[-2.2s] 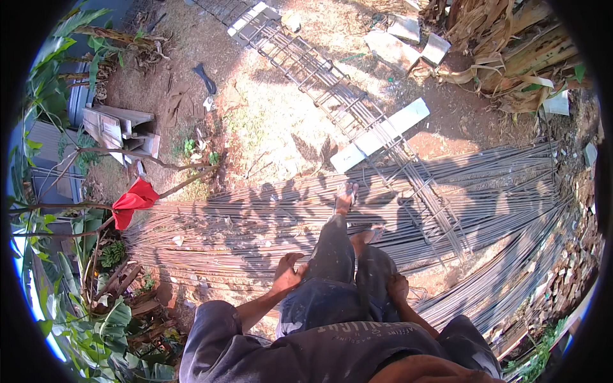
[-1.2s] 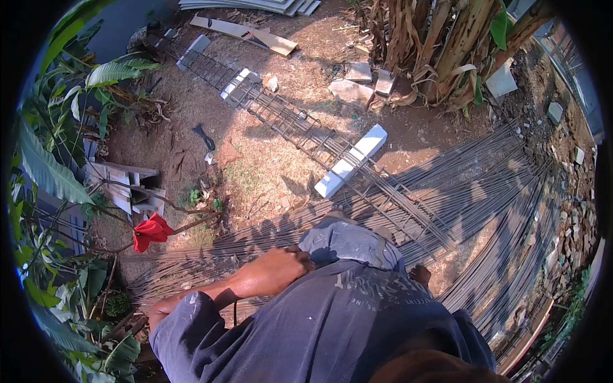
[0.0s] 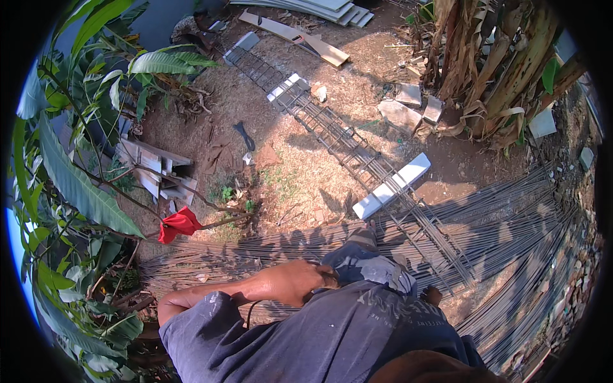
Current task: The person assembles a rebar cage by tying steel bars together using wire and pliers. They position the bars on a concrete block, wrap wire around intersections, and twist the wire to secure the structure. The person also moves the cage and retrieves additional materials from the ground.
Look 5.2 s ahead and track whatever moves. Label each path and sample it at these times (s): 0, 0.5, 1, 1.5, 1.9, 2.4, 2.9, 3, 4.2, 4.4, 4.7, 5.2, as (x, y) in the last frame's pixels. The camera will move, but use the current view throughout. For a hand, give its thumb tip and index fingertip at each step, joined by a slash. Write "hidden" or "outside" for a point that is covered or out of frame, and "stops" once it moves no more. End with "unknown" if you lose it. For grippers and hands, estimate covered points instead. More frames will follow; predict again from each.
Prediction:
left hand: (306, 307)/(334, 290) (351, 317)/(349, 304) (353, 315)/(346, 309) (316, 350)/(320, 322) (275, 313)/(294, 288) (227, 274)/(240, 251) (220, 209)/(223, 198) (228, 196)/(231, 193) (197, 172)/(198, 172) (195, 164)/(199, 167) (195, 137)/(195, 143) (188, 145)/(189, 149)
right hand: (418, 291)/(421, 289) (442, 282)/(439, 283) (442, 224)/(440, 225) (436, 277)/(434, 278) (430, 263)/(427, 264) (392, 232)/(391, 233) (371, 193)/(370, 195) (322, 167)/(321, 170) (253, 107)/(255, 108) (237, 98)/(237, 100) (218, 108)/(219, 109) (209, 135)/(210, 136)

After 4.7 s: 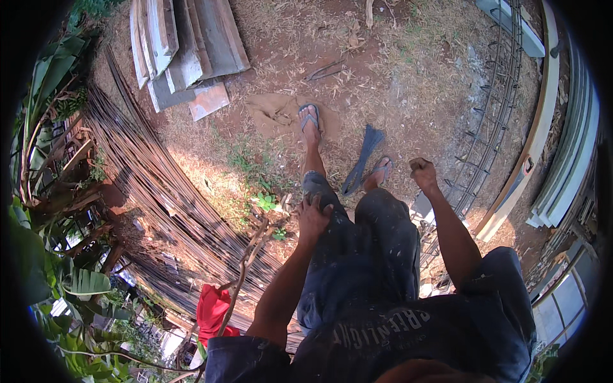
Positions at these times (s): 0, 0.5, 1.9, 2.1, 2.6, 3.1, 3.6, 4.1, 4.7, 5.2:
metal pincer pliers: (326, 71) (326, 71) (377, 220) (357, 249) (291, 278) (239, 224) (293, 292) (347, 345) (377, 359) (385, 378)
left hand: (328, 207)/(315, 195) (300, 170)/(293, 163) (259, 140)/(261, 136) (257, 134)/(259, 128) (345, 116)/(344, 107) (354, 210)/(352, 200) (363, 260)/(363, 251) (368, 326)/(368, 319) (374, 353)/(371, 352) (392, 359)/(391, 358)
right hand: (412, 165)/(410, 164) (345, 82)/(344, 78) (355, 229)/(361, 233) (333, 247)/(332, 249) (285, 269)/(282, 269) (229, 224)/(226, 218) (284, 288)/(281, 284) (335, 341)/(334, 339) (365, 358)/(366, 355) (378, 370)/(378, 366)

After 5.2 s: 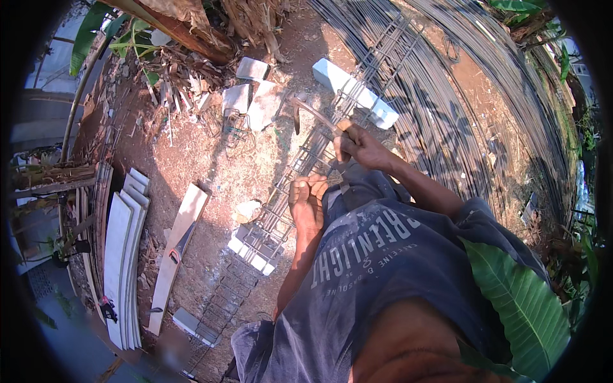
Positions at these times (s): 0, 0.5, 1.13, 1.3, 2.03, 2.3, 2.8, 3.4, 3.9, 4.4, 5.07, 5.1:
metal pincer pliers: (314, 115) (325, 108) (311, 111) (302, 119) (240, 108) (196, 129) (160, 214) (144, 275) (148, 307) (135, 327) stops
left hand: (300, 180)/(305, 177) (281, 126)/(285, 123) (269, 139)/(272, 132) (255, 160)/(254, 151) (202, 137)/(204, 131) (167, 168)/(168, 160) (156, 258)/(157, 255) (170, 311)/(168, 306) (161, 345)/(159, 342) (139, 345)/(143, 340) (134, 326)/(138, 327) (134, 324)/(137, 325)
right hand: (335, 145)/(336, 145) (327, 129)/(323, 133) (324, 132)/(334, 139) (324, 138)/(338, 140) (255, 122)/(263, 120) (208, 134)/(212, 131) (164, 212)/(166, 208) (145, 273)/(145, 265) (148, 308)/(151, 305) (134, 327)/(135, 324) stops

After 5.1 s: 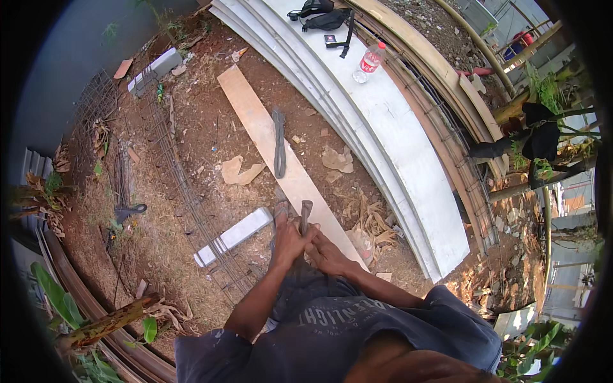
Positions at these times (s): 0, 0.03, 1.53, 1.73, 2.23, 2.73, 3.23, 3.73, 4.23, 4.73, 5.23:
metal pincer pliers: (306, 217) (312, 212) hidden hidden (332, 252) (377, 306) (384, 279) (384, 350) (391, 351) (402, 352) (433, 351)
bundle of grey tie wire: (280, 144) (280, 144) (312, 161) (336, 222) (350, 340) (356, 336) (368, 352) (371, 373) outside outside outside
left hand: (312, 230)/(300, 224) (314, 222)/(303, 215) (276, 242)/(276, 236) (275, 238)/(279, 234) (321, 257)/(326, 250) (364, 308)/(376, 305) (376, 283)/(376, 278) (375, 346)/(388, 347) (386, 353)/(392, 348) (400, 353)/(403, 347) (428, 354)/(429, 349)
right hand: (306, 248)/(304, 231) (311, 240)/(310, 228) (308, 191)/(314, 187) (332, 256)/(340, 252) (321, 363)/(326, 362) (330, 364)/(331, 361) (348, 365)/(346, 361) outside outside outside outside

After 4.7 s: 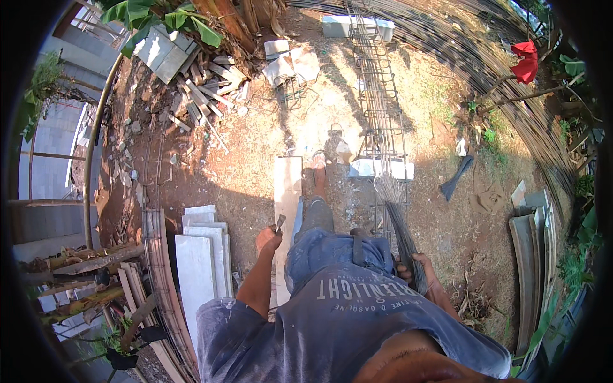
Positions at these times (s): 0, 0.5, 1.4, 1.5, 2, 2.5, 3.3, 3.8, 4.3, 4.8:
metal pincer pliers: (279, 225) (243, 164) (296, 9) (306, 1) outside outside outside outside outside outside
bundle of grey tie wire: (402, 233) (381, 136) (396, 39) (401, 42) (386, 17) outside outside outside outside outside
left hand: (280, 232)/(275, 231) (250, 168)/(248, 173) (297, 7)/(296, 6) (305, 1)/outside outside outside outside outside outside outside
right hand: (415, 253)/(398, 260) (389, 132)/(374, 139) (394, 21)/(393, 25) (399, 24)/(395, 25) outside/(385, 2) outside outside outside outside outside

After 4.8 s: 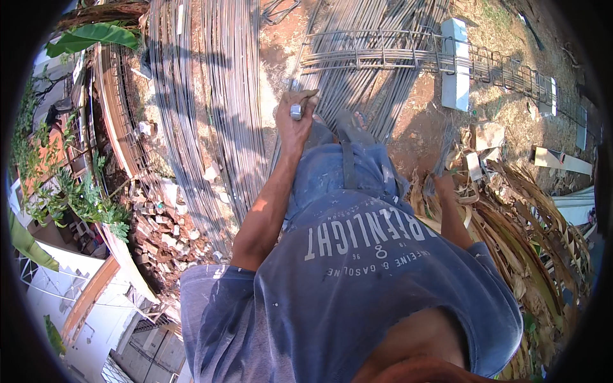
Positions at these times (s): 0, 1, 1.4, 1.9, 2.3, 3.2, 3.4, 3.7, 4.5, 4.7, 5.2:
metal pincer pliers: (296, 112) (326, 65) (311, 57) (312, 56) (317, 56) (319, 71) (320, 71) (322, 69) (327, 66) (331, 64) (322, 51)
bundle of grey tie wire: (443, 158) (387, 92) hidden hidden hidden hidden hidden hidden hidden hidden hidden
left hand: (317, 101)/(313, 93) (278, 77)/(284, 80) (301, 78)/(305, 80) (281, 64)/(288, 64) (295, 60)/(300, 64) (298, 62)/(306, 64) (300, 62)/(307, 65) (302, 62)/(308, 65) (301, 64)/(308, 66) (302, 59)/(312, 62) (303, 59)/(313, 61)
right hand: (428, 173)/(438, 171) (322, 67)/(324, 77) (305, 54)/(310, 57) (306, 52)/(310, 56) (315, 52)/(316, 56) (331, 77)/(328, 71) (332, 78)/(329, 73) (331, 76)/(330, 70) (331, 75)/(332, 70) (333, 72)/(333, 68) (316, 48)/(318, 50)

